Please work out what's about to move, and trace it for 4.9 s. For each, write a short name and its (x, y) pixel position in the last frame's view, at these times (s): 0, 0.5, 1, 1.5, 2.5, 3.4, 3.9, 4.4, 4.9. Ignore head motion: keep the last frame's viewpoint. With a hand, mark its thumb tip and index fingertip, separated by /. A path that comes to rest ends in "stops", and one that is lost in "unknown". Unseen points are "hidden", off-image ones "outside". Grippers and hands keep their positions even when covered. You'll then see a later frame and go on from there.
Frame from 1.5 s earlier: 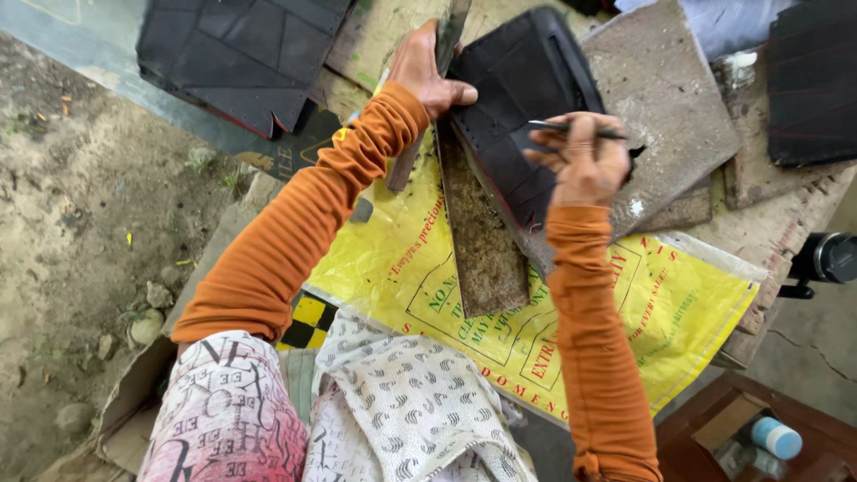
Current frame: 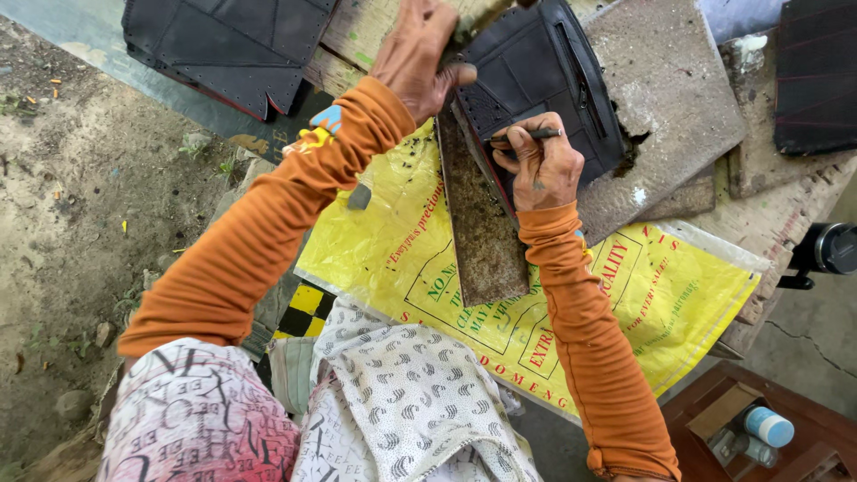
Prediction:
wooden-handled ball-peen hammer: (462, 29) (452, 45) (497, 108) (496, 107) (542, 88) (476, 107) (484, 100) (507, 127) (493, 125)
left hand: (476, 74)/(459, 23) (455, 85)/(440, 53) (510, 120)/(480, 97) (490, 134)/(464, 111) (532, 129)/(501, 98) (479, 134)/(440, 112) (485, 128)/(447, 102) (506, 148)/(474, 122) (493, 152)/(455, 128)
right hand: (518, 125)/(516, 136) (513, 119)/(515, 133) (505, 113)/(504, 116) (508, 123)/(507, 130) (513, 129)/(514, 132) (520, 129)/(523, 141) (519, 134)/(521, 145) (505, 139)/(505, 143) (511, 136)/(510, 143)

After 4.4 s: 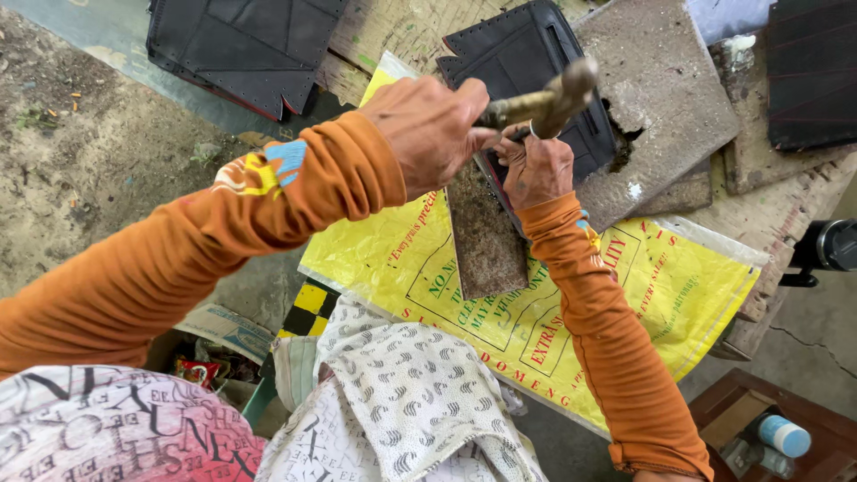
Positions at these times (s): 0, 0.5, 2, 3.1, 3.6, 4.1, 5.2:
wooden-handled ball-peen hammer: (498, 114) (486, 113) (439, 133) (431, 124) (316, 99) (323, 88) (323, 88)
thin metal hole punch: (516, 135) hidden hidden (557, 164) (554, 162) (557, 158) (593, 151)
black patchwork zippered pouch: (529, 83) (529, 83) (542, 85) (537, 82) (537, 82) (549, 76) (551, 78)
left hand: (500, 136)/(467, 111) (487, 141)/(449, 118) (433, 157)/(409, 142) (420, 149)/(396, 144) (430, 52)/(418, 34) (499, 40)/outside (508, 126)/(512, 85)
right hand: (501, 131)/(502, 136) (507, 129)/(507, 136) (562, 138)/(618, 125) (577, 136)/(546, 154) (563, 138)/(537, 155) (573, 131)/(543, 146) (644, 137)/(595, 135)

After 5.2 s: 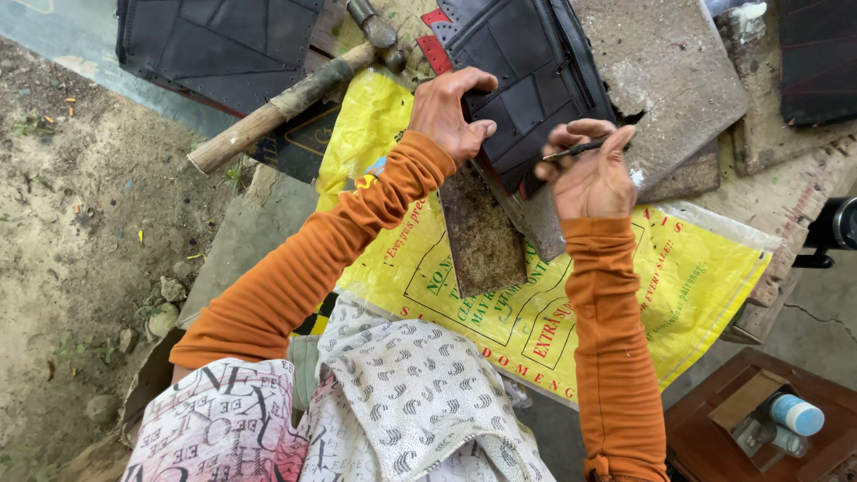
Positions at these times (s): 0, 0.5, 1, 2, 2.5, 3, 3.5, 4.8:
wooden-handled ball-peen hammer: (297, 98) (297, 98) (297, 98) (292, 100) (357, 73) (483, 109) (481, 120) (489, 106)
thin metal hole punch: (578, 149) (559, 150) (531, 154) (514, 137) (512, 130) (506, 126) hidden (508, 140)
left hand: (491, 127)/(492, 85) (491, 130)/(492, 89) (475, 122)/(480, 88) (367, 77)/(338, 47) (379, 88)/(380, 82) (493, 122)/(468, 102) (481, 143)/(445, 112) (494, 131)/(454, 110)
right hand: (629, 132)/(579, 132) (566, 141)/(553, 142) (531, 145)/(524, 148) (507, 122)/(504, 136) (500, 117)/(502, 133) (490, 123)/(496, 130) (484, 125)/(492, 127) (488, 133)/(503, 146)

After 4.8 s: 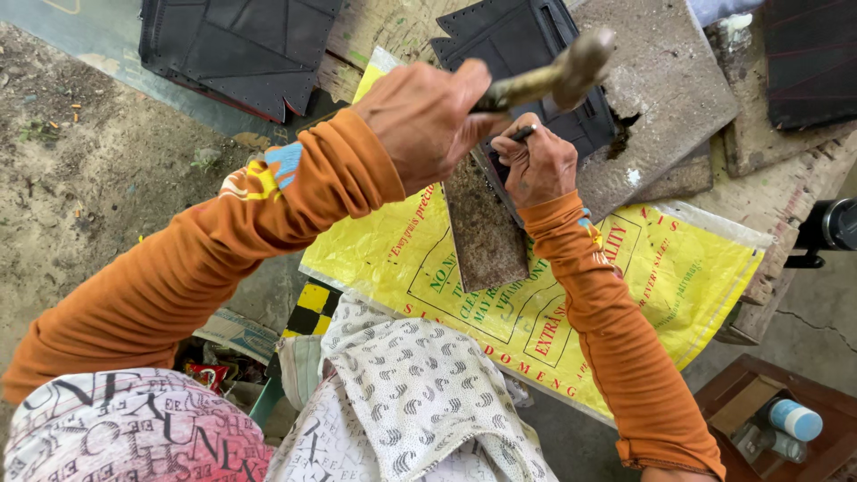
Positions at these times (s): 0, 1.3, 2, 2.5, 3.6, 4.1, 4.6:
wooden-handled ball-peen hammer: (502, 95) (439, 134) (459, 103) (474, 114) (512, 132) (433, 44) hidden
thin metal hole punch: (516, 137) (534, 154) (530, 148) (532, 149) hidden (554, 149) (544, 127)
black patchwork zippered pouch: (525, 67) (525, 67) (525, 67) (525, 67) (525, 67) (532, 69) (538, 48)
left hand: (503, 125)/(464, 103) (430, 157)/(412, 141) (460, 131)/(423, 111) (470, 140)/(436, 116) (510, 149)/(489, 121) (480, 47)/(430, 6) (467, 26)/(431, 6)
right hand: (495, 130)/(511, 143) (532, 142)/(528, 154) (523, 137)/(523, 147) (526, 138)/(526, 149) (518, 136)/(513, 141) (559, 139)/(551, 147) (540, 118)/(530, 123)

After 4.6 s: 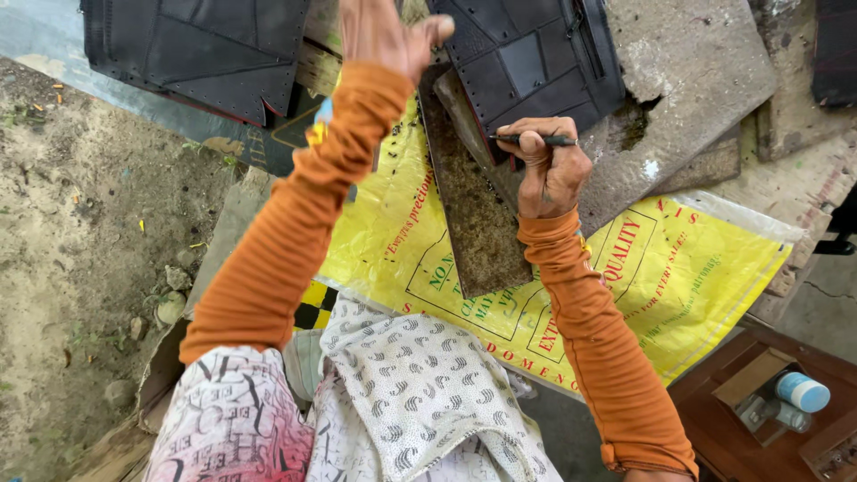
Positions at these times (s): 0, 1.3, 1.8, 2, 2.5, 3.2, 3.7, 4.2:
wooden-handled ball-peen hammer: hidden (467, 70) (458, 75) (438, 73) (442, 106) (495, 141) (491, 149) (427, 124)
thin metal hole punch: (534, 138) (523, 139) (527, 138) (526, 140) (528, 137) (513, 139) (521, 138) (529, 138)
black patchwork zippered pouch: (529, 40) (515, 51) (517, 71) stops
left hand: (448, 14)/outside (479, 126)/(445, 85) (463, 116)/(442, 95) (444, 116)/(423, 100) (458, 134)/(421, 117) (503, 156)/(466, 132) (499, 152)/(465, 123) (426, 149)/(397, 136)
right hand: (529, 130)/(520, 132) (519, 130)/(518, 139) (516, 129)/(515, 140) (514, 128)/(514, 142) (504, 130)/(518, 144) (505, 134)/(511, 137) (500, 137)/(502, 131) (520, 122)/(522, 135)

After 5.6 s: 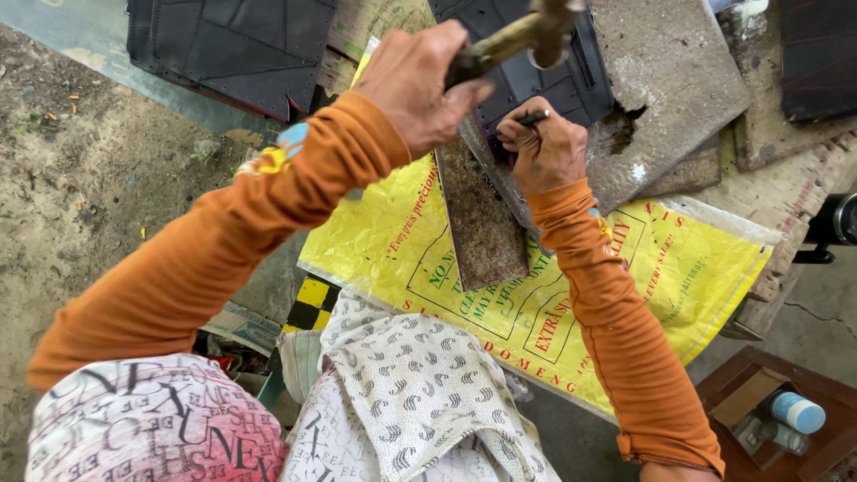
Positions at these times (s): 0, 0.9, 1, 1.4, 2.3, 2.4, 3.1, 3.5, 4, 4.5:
wooden-handled ball-peen hammer: (479, 56) (454, 29) (455, 33) (447, 36) (462, 49) (462, 50) (461, 50) (464, 52) (450, 21) (497, 102)
thin metal hole punch: (528, 120) (583, 114) (591, 113) (615, 111) (611, 117) (572, 115) (529, 114) (525, 116) (525, 122) hidden
black patchwork zippered pouch: (536, 64) (528, 53) (530, 55) (526, 58) stops
left hand: (477, 89)/(448, 76) (484, 74)/(436, 31) (485, 76)/(435, 28) (484, 85)/(440, 40) (483, 110)/(448, 51) (485, 109)/(449, 50) (485, 109)/(449, 56) (485, 109)/(451, 53) (485, 37)/outside (505, 112)/(475, 87)
right hand: (509, 110)/(515, 126) (587, 110)/(618, 97) (580, 118)/(623, 99) (561, 121)/(626, 102) (652, 97)/(611, 103) (576, 104)/(563, 110) (517, 106)/(521, 116) (506, 110)/(514, 120) (509, 112)/(513, 126) (502, 114)/(510, 118)

